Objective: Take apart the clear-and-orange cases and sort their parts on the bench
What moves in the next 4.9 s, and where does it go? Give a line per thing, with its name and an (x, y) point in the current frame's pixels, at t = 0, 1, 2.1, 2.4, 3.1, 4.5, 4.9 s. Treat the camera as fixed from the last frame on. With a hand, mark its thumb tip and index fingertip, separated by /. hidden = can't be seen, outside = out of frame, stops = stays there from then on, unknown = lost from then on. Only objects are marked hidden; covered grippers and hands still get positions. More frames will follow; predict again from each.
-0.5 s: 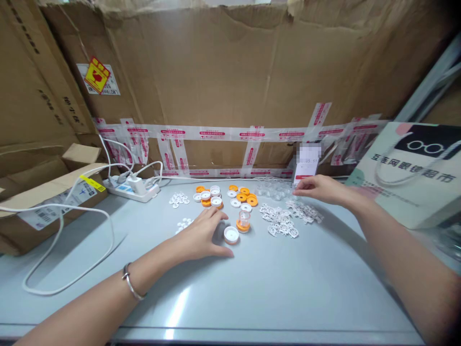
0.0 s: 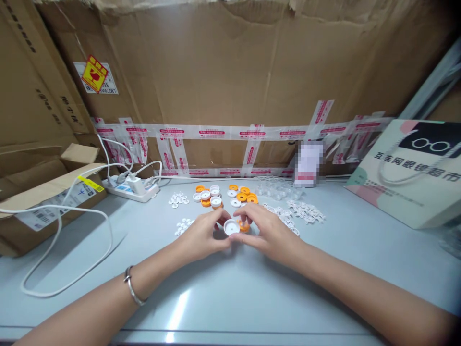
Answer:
orange round cap: (231, 230) (232, 236) (229, 238) (229, 238) (229, 239) (228, 244) (227, 243)
white round cap insert: (231, 227) (239, 224) (214, 194) stops
left hand: (233, 240)/(234, 226) (235, 246)/(235, 235) (233, 241)/(238, 235) (230, 235)/(235, 235) (227, 235)/(232, 238) (189, 217)/(189, 222) (177, 217)/(178, 221)
right hand: (232, 237)/(235, 223) (240, 229)/(237, 221) (213, 197)/(210, 191) (221, 183)/(218, 180) (238, 246)/(231, 244) (235, 250)/(232, 249) (232, 251)/(232, 248)

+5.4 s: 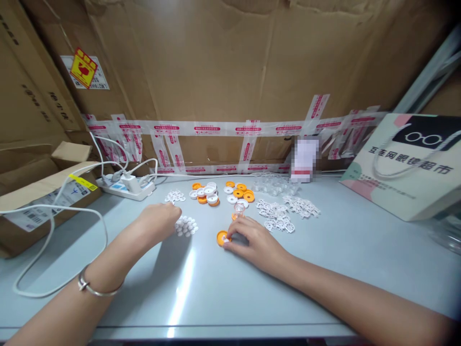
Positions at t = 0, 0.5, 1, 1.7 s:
left hand: (168, 224)/(170, 226) (228, 251)/(229, 240) (226, 238)/(222, 234) (220, 237)/(220, 241)

